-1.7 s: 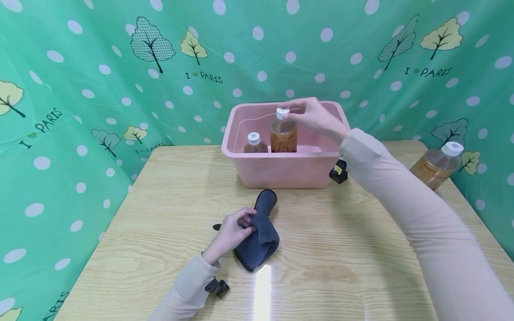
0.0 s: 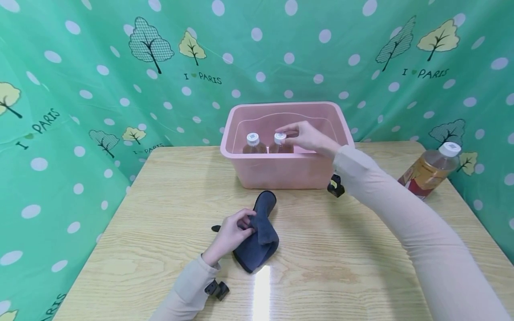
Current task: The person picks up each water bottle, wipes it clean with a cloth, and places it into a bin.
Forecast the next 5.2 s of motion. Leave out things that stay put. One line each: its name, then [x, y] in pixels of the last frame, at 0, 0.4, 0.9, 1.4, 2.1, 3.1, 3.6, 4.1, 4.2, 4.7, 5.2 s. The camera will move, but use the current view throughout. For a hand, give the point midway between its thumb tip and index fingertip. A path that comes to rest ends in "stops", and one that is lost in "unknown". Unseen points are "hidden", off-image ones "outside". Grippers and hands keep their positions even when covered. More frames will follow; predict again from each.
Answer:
tea bottle with white cap: [429, 171] [429, 171] [429, 171] [429, 171] [429, 171] [429, 171] [426, 173] [427, 175] [425, 176] [406, 181] [377, 186]
right hand: [276, 137] [279, 136] [293, 131] [333, 121] [404, 118] [450, 137] [447, 144] [447, 147] [445, 147] [424, 152] [393, 159]

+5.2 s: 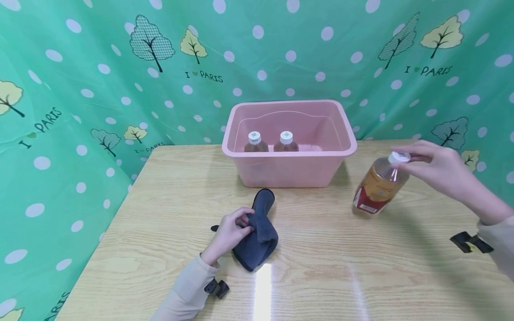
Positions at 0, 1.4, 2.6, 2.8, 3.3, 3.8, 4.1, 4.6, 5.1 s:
tea bottle with white cap: [381, 185] [304, 205] [299, 208] stops
dark gray cloth: [257, 235] [261, 231] [271, 219] [275, 219] [273, 225] [270, 232] [271, 229] [276, 218] [273, 226]
left hand: [250, 222] [254, 220] [263, 207] [267, 206] [269, 210] [269, 218] [269, 215] [268, 205] [269, 211]
right hand: [396, 158] [303, 184] [294, 190] stops

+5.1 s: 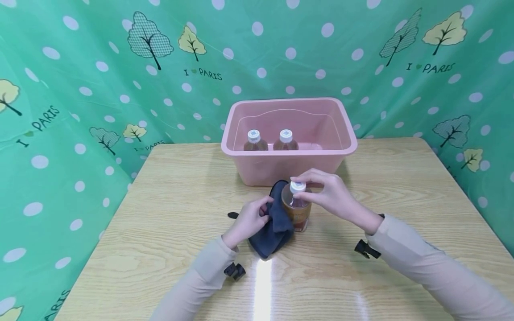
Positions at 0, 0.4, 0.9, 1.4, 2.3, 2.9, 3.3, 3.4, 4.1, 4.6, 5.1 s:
left hand: [269, 211] [269, 215] [268, 211] [268, 206] [269, 213] [266, 214] [261, 214] [259, 214] [258, 209] [266, 206] [267, 213]

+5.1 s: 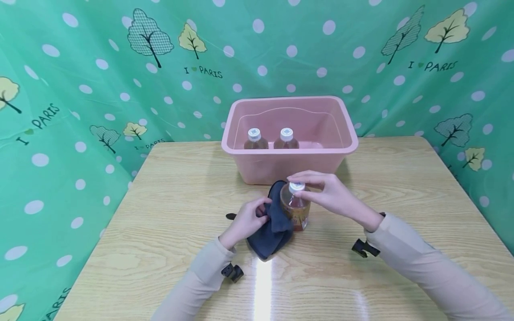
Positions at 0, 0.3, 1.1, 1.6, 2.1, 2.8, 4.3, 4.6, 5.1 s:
dark gray cloth: [271, 226] [270, 229] [273, 216] [271, 224] [269, 228] [260, 225] [272, 216] [272, 219] [268, 228]
left hand: [268, 212] [267, 214] [267, 203] [267, 210] [267, 213] [255, 212] [263, 204] [265, 205] [265, 213]

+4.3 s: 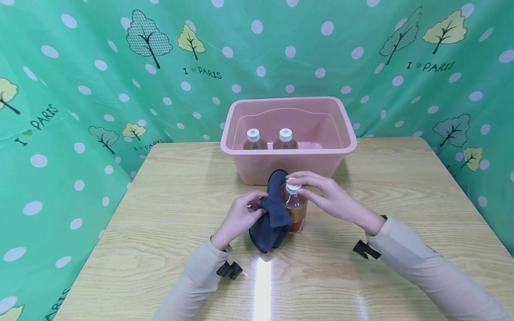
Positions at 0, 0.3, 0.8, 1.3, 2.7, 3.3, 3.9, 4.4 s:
dark gray cloth: [271, 217] [271, 220] [267, 228] [269, 222] [268, 229] [263, 227] [259, 224] [258, 223]
left hand: [262, 205] [264, 206] [264, 213] [263, 208] [264, 213] [257, 213] [247, 211] [243, 210]

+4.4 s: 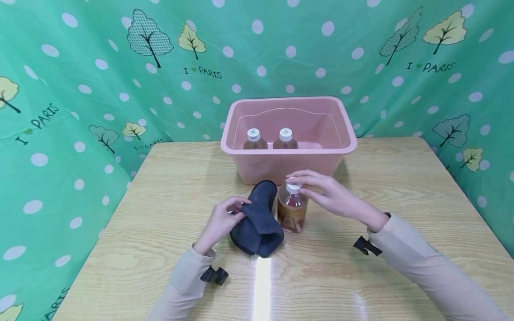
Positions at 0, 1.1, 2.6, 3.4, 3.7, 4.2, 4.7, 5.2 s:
tea bottle with white cap: [292, 208] [294, 206] [296, 207] [293, 207] [293, 207] [299, 191] [309, 165] [319, 125]
dark gray cloth: [258, 223] [271, 222] [275, 218] [273, 226] [270, 226] [255, 224] [243, 222] [240, 221]
left hand: [243, 210] [263, 204] [266, 202] [266, 212] [260, 212] [242, 210] [227, 208] [224, 208]
right hand: [292, 189] [291, 190] [292, 191] [291, 190] [292, 189] [304, 171] [316, 130] [331, 77]

